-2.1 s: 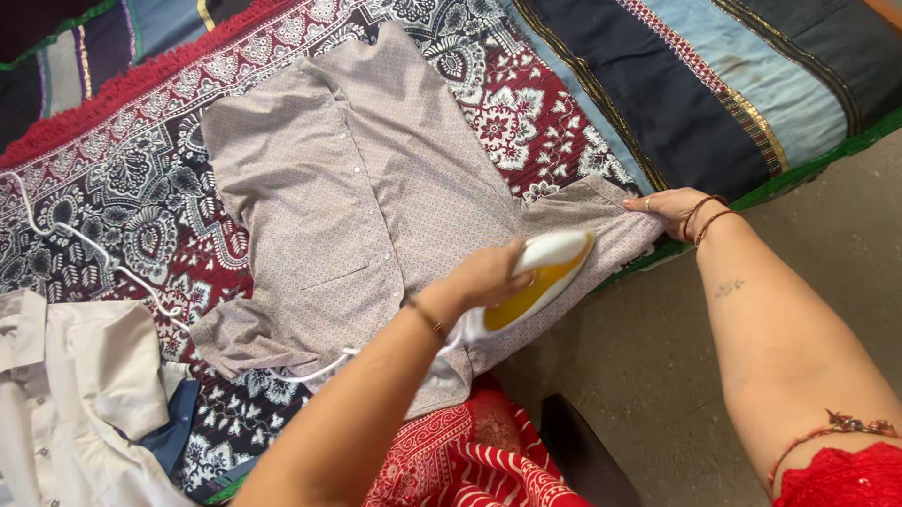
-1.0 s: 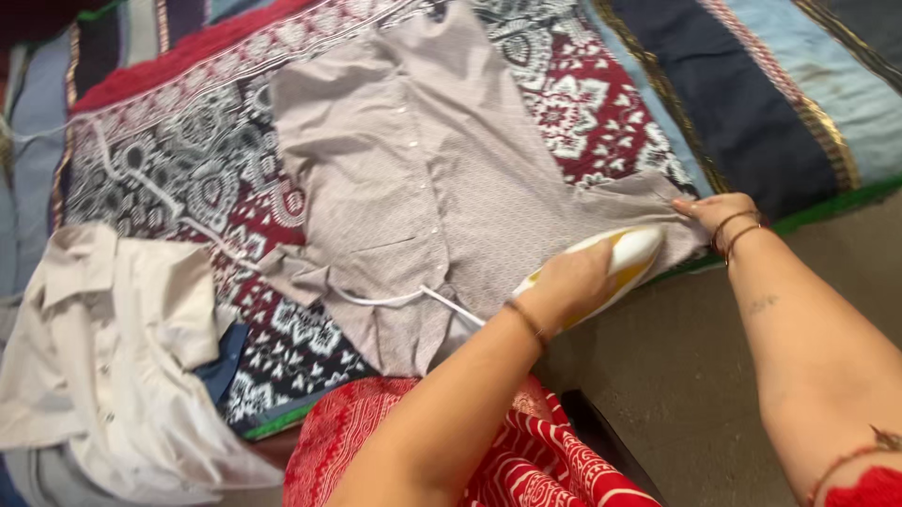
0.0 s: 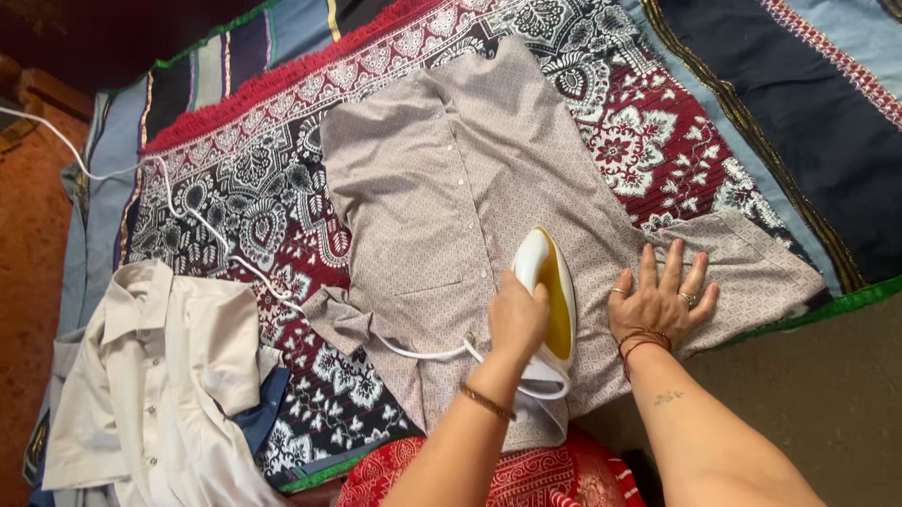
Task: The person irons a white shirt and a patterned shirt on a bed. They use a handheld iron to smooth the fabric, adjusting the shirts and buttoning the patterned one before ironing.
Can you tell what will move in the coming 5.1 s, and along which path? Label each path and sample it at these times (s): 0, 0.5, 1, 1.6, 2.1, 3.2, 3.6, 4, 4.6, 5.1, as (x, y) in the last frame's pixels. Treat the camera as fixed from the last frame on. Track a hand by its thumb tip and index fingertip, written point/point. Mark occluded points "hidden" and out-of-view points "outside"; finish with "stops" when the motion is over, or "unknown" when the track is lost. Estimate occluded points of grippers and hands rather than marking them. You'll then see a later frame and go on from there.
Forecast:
white and yellow iron: (544, 310) (496, 289) (393, 253) (415, 287) (425, 282) (402, 351) (370, 363) (333, 383) (311, 386) (329, 356)
beige patterned shirt: (472, 239) (472, 239) (472, 239) (468, 237) (438, 227) (441, 228) (434, 231) (440, 222) stops
left hand: (536, 279)/(515, 271) (485, 276)/(468, 267) (380, 238)/(367, 240) (340, 328)/(330, 337) (284, 346)/(273, 353) (298, 338)/(266, 352) (261, 364)/(241, 356) (277, 422)/(261, 417) (282, 392)/(259, 384) (288, 388)/(264, 379)
right hand: (627, 273)/(649, 244) (627, 270)/(648, 247) (626, 270)/(647, 250) (525, 239)/(531, 225) (412, 273)/(424, 246) (388, 357)/(398, 326) (349, 363)/(364, 327) (309, 386)/(320, 345) (293, 380)/(306, 346) (313, 347)/(332, 320)

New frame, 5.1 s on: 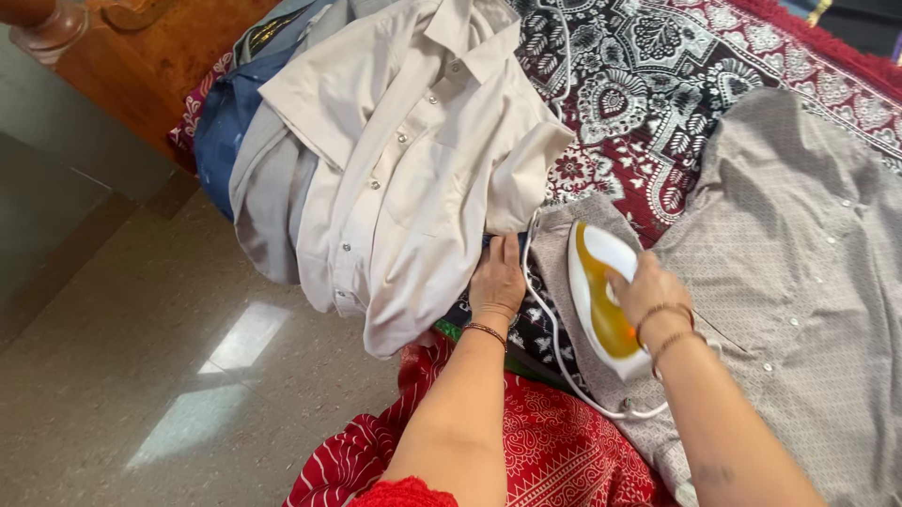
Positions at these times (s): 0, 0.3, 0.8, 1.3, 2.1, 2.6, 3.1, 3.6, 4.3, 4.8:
white and yellow iron: (609, 296) (624, 301) (623, 272) (703, 356) (748, 331) (718, 318) (709, 296) (638, 281) (596, 207) (638, 151)
right hand: (608, 276)/(640, 275) (623, 276)/(656, 271) (625, 252)/(656, 248) (712, 331)/(747, 338) (764, 307)/(798, 316) (730, 298)/(760, 301) (718, 279)/(743, 283) (637, 265)/(668, 266) (602, 182)/(630, 180) (662, 185)/(676, 186)

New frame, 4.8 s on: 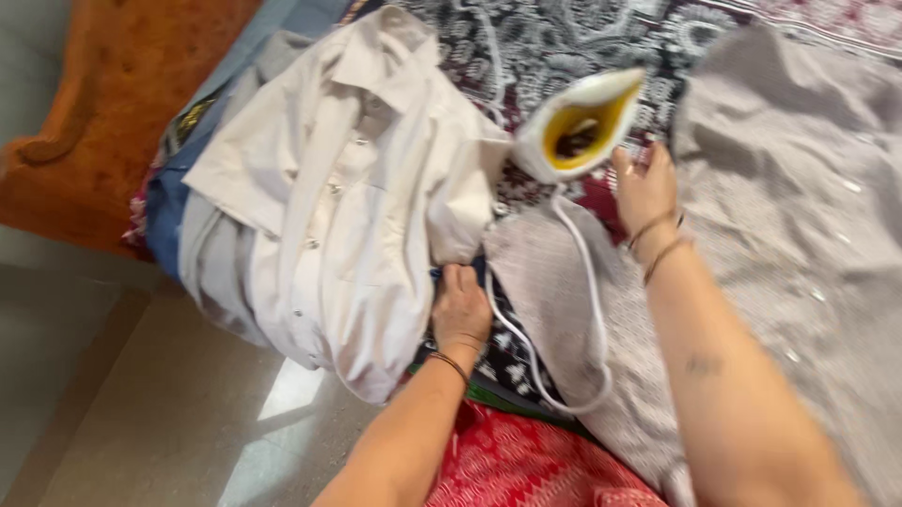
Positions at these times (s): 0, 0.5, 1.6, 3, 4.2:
beige patterned shirt: (796, 268) (823, 351) (701, 399) (685, 334) (673, 336)
left hand: (476, 285)/(470, 275) (629, 475)/(644, 415) (600, 480)/(593, 438) (805, 192)/(814, 181) (600, 79)/(588, 80)
right hand: (614, 162)/(633, 157) outside/(778, 475) outside (892, 331)/outside (868, 338)/(876, 341)

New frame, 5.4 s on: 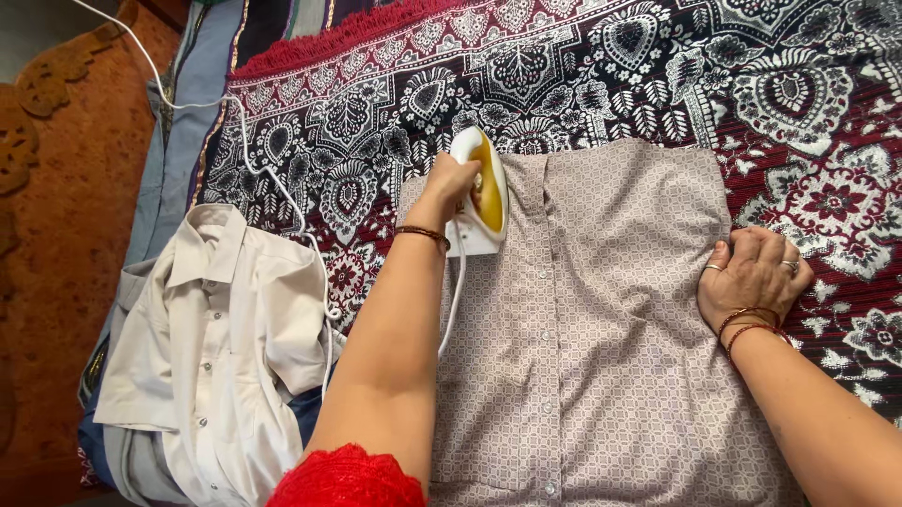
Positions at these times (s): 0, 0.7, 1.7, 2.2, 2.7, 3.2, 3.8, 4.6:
white and yellow iron: (476, 190) (510, 203) (590, 337) (611, 208) (631, 293) (672, 301) (733, 236) (640, 386)
beige patterned shirt: (557, 331) (557, 331) (567, 330) (580, 342) stops
left hand: (476, 174)/(474, 176) (508, 183)/(500, 183) (605, 329)/(570, 317) (614, 185)/(597, 177) (639, 274)/(603, 256) (687, 264)/(654, 239) (751, 208)/(714, 186) (644, 366)/(612, 334)
right hand: (721, 249)/(731, 250) (716, 253)/(726, 248) (673, 145)/(702, 123) (713, 204)/(734, 175) (748, 307)/(760, 303) (761, 307)/(775, 297) (787, 305)/(810, 273) (761, 274)/(773, 253)

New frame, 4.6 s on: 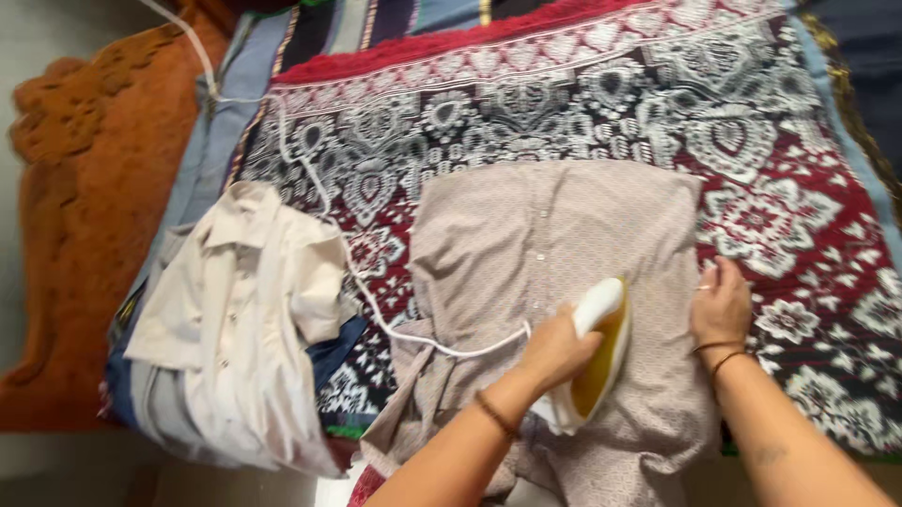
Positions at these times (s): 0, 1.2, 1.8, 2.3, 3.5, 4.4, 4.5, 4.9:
white and yellow iron: (589, 352) (440, 241) (452, 266) (478, 289) (506, 220) (452, 292) (439, 295) (434, 228)
left hand: (592, 332)/(570, 311) (432, 223)/(418, 222) (446, 247)/(435, 247) (480, 266)/(465, 258) (506, 206)/(494, 198) (451, 270)/(439, 257) (438, 274)/(422, 267) (430, 213)/(417, 207)
right hand: (693, 273)/(705, 258) (562, 319)/(587, 283) stops

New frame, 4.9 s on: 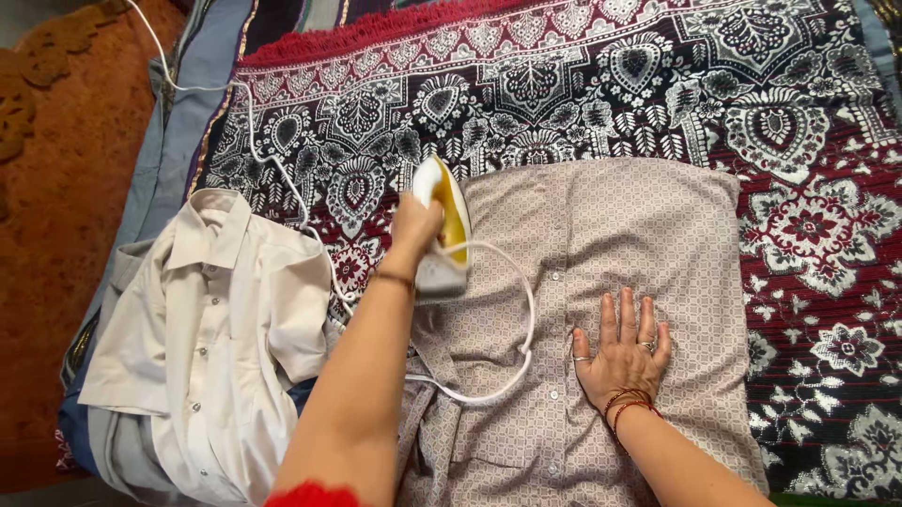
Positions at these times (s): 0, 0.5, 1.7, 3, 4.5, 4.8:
white and yellow iron: (440, 225) (494, 194) (605, 309) (647, 349) (606, 357) (621, 220)
left hand: (436, 208)/(420, 200) (491, 180)/(479, 175) (617, 288)/(592, 265) (659, 322)/(639, 294) (613, 342)/(584, 313) (627, 203)/(607, 196)
right hand: (580, 333)/(609, 292) (578, 333)/(609, 292) (684, 358)/(736, 326) (728, 373)/(758, 339) stops

